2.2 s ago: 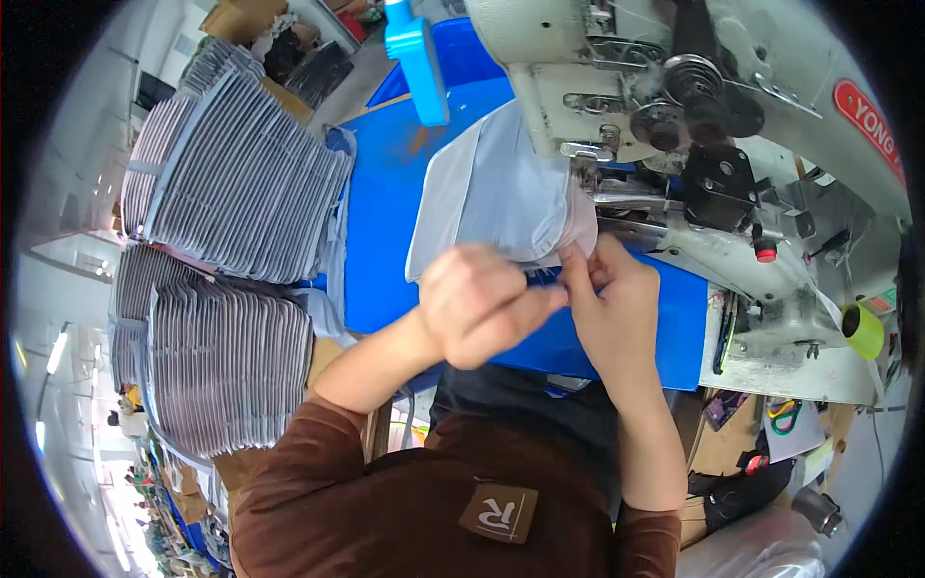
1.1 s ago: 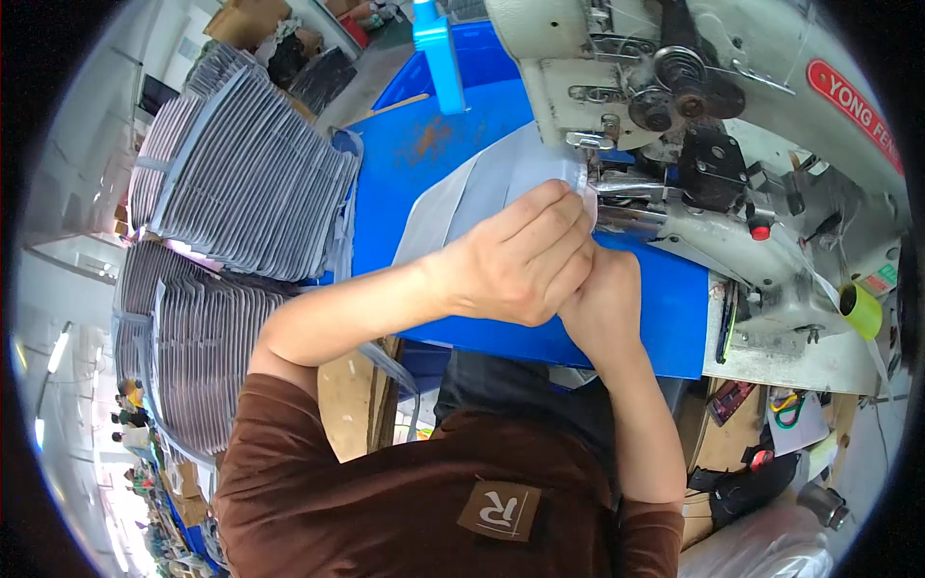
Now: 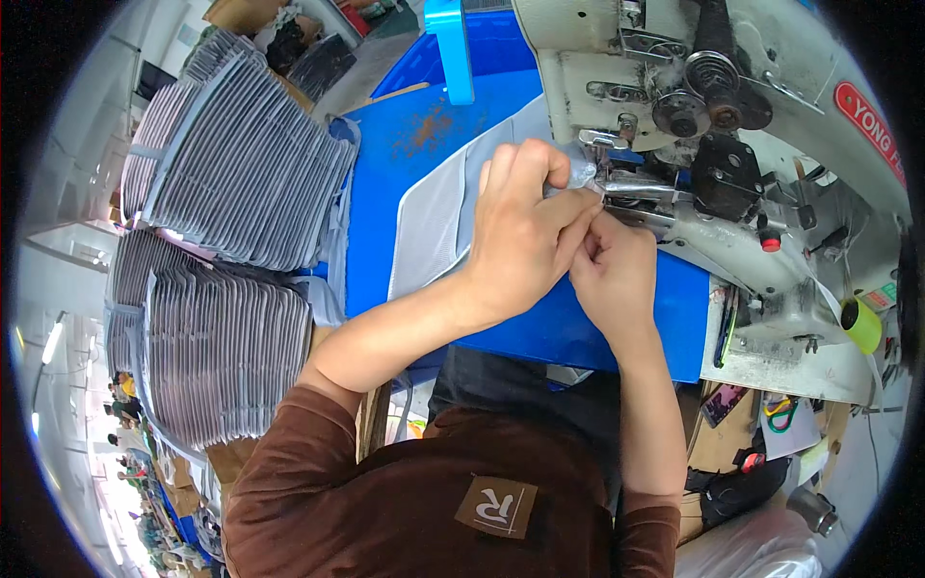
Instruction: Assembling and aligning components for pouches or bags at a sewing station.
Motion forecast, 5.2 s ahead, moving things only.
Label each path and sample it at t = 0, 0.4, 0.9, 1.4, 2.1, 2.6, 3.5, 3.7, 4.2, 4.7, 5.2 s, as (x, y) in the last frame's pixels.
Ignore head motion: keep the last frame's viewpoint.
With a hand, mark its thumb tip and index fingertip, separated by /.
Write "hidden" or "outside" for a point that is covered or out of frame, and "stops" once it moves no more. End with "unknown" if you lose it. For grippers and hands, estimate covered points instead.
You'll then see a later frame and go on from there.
grey mesh-pocket pouch with pink zipper: (462, 210) (485, 229) (483, 253) (485, 269) (513, 321) (491, 317) (535, 314) (537, 314) (542, 300) (550, 298) (537, 295)
left hand: (582, 213)/(590, 196) (556, 220)/(599, 198) (564, 220)/(599, 196) (580, 185)/(581, 139) (595, 203)/(588, 182) (583, 210)/(568, 197) (602, 214)/(589, 154) (595, 224)/(576, 142) (601, 198)/(589, 125) (605, 192)/(592, 110) (576, 264)/(597, 237)
right hand: (568, 229)/(579, 238) (575, 226)/(584, 242) (582, 228)/(592, 243) (587, 229)/(596, 247) (601, 226)/(595, 241) (577, 247)/(597, 199) (609, 245)/(617, 215) (600, 253)/(615, 213) (632, 255)/(643, 227) (796, 261)/(768, 260) (604, 276)/(615, 246)

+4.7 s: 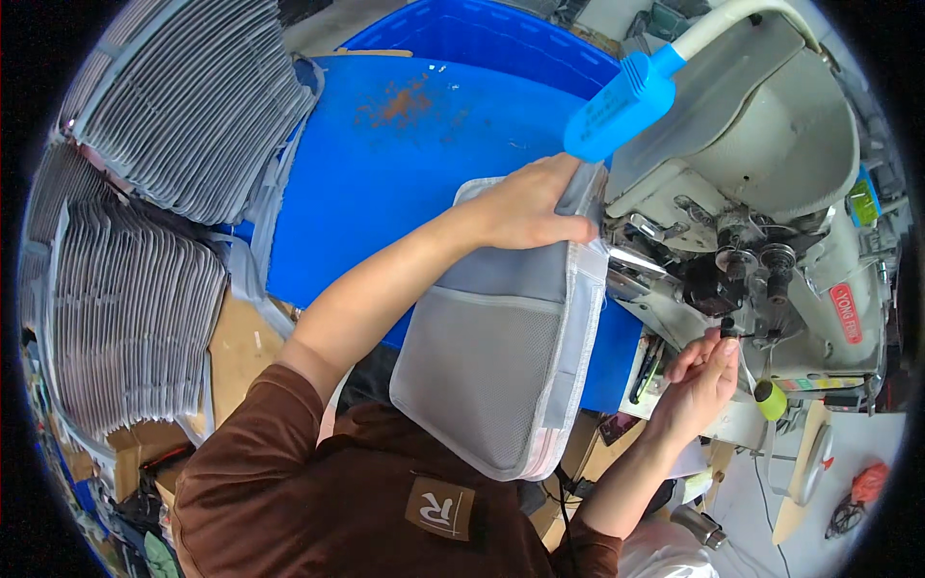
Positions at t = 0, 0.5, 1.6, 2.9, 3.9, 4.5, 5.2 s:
grey mesh-pocket pouch with pink zipper: (503, 321) (504, 322) (531, 217) hidden hidden hidden hidden
left hand: (588, 239)/(595, 155) (550, 302)/(580, 285) (544, 272)/(555, 199) (481, 83)/(477, 27) unknown
right hand: (732, 342)/(707, 333) (572, 318)/(585, 292) (551, 307)/(548, 309) (522, 313)/(531, 310) outside outside unknown

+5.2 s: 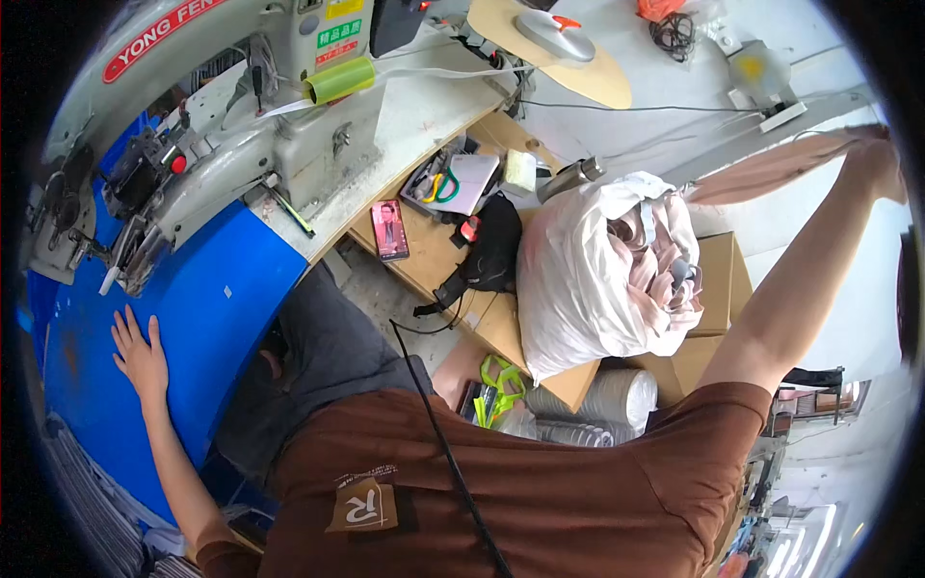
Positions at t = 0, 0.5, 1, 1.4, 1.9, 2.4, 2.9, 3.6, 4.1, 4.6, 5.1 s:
pink zipper loop with grey tab: (685, 202) (696, 193) (745, 170) (524, 284) (388, 309) (442, 234) (541, 221) (529, 269) (547, 264) (543, 261) (554, 250)

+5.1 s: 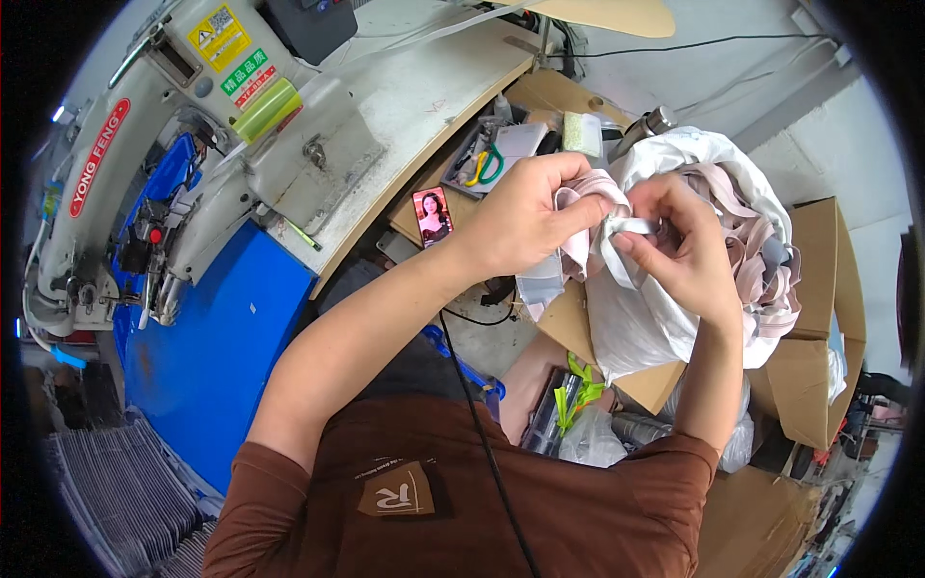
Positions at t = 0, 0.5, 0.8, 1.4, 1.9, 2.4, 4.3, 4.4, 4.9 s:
pink zipper loop with grey tab: (572, 238) (576, 245) (597, 217) (610, 220) (591, 279) (601, 245) (552, 267) (534, 271) (288, 305)
second pink zipper strip with grey loop: (643, 238) (651, 219) (662, 207) (670, 207) (665, 204) (662, 203) (742, 233) (737, 217) hidden
left hand: (610, 209)/(603, 211) (610, 234)/(608, 220) (609, 235)/(610, 212) (602, 233)/(606, 209) (614, 225)/(632, 219) (621, 232)/(623, 233) (574, 238)/(573, 227) (556, 247)/(565, 228) (215, 369)/(179, 330)
right hand: (615, 245)/(636, 225) (630, 222)/(632, 218) (630, 228)/(637, 223) (621, 235)/(633, 232) (629, 227)/(642, 230) (636, 236)/(646, 238) (779, 224)/(779, 216) (800, 221)/(809, 207) (390, 130)/(369, 98)

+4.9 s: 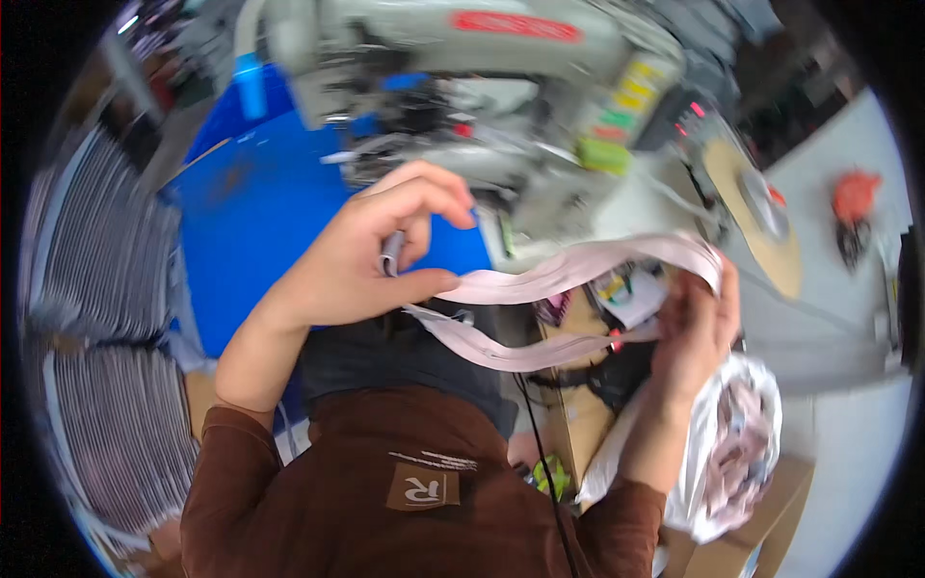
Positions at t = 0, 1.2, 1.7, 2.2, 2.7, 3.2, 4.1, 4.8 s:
pink zipper loop with grey tab: (549, 303) (244, 245) (281, 266) (329, 240) (310, 240) (327, 236) (308, 271) (295, 271)
left hand: (446, 287)/(467, 234) (191, 205)/(187, 190) (174, 238)/(170, 225) (284, 195)/(265, 157) (373, 165)/(372, 166) (366, 221)/(357, 195) (242, 250)/(226, 223) unknown
right hand: (691, 278)/(692, 250) (342, 241)/(322, 188) (451, 221)/(452, 205) (479, 210)/(494, 193) (559, 151)/(562, 144) (421, 246)/(424, 218) (338, 247)/(349, 250) (355, 195)/(355, 203)

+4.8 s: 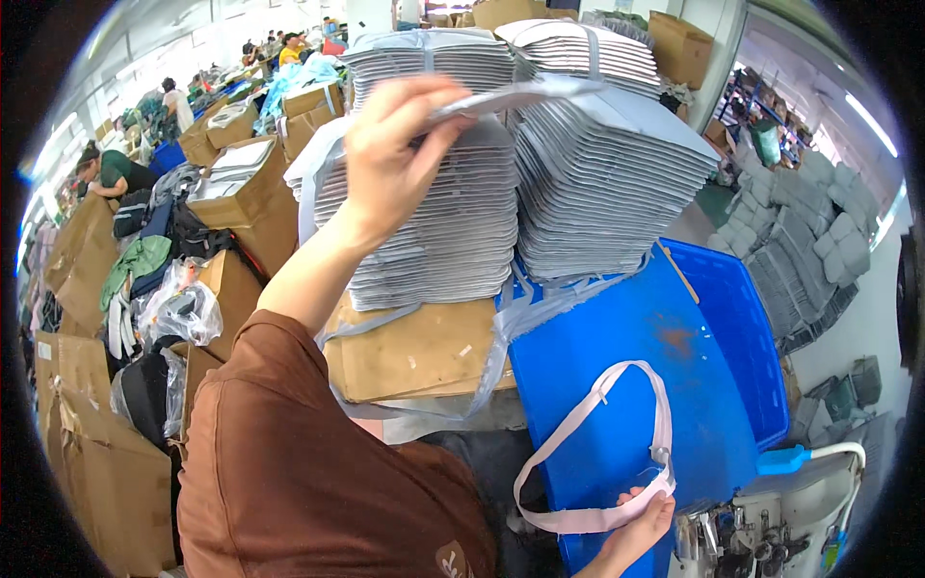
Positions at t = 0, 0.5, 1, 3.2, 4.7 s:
pink zipper loop with grey tab: (600, 451) (599, 511) (663, 518) hidden (617, 552)
flat grey panel with mesh pocket: (499, 101) (612, 428) (568, 491) (598, 487) (665, 451)
left hand: (464, 125)/(461, 102) (663, 448)/(717, 410) (683, 478)/(704, 472) (713, 479)/(712, 475) (631, 524)/(660, 536)
right hand: (665, 491)/(656, 488) (651, 505)/(672, 489) (634, 521)/(658, 502) (663, 543)/(643, 544) (643, 541)/(659, 531)

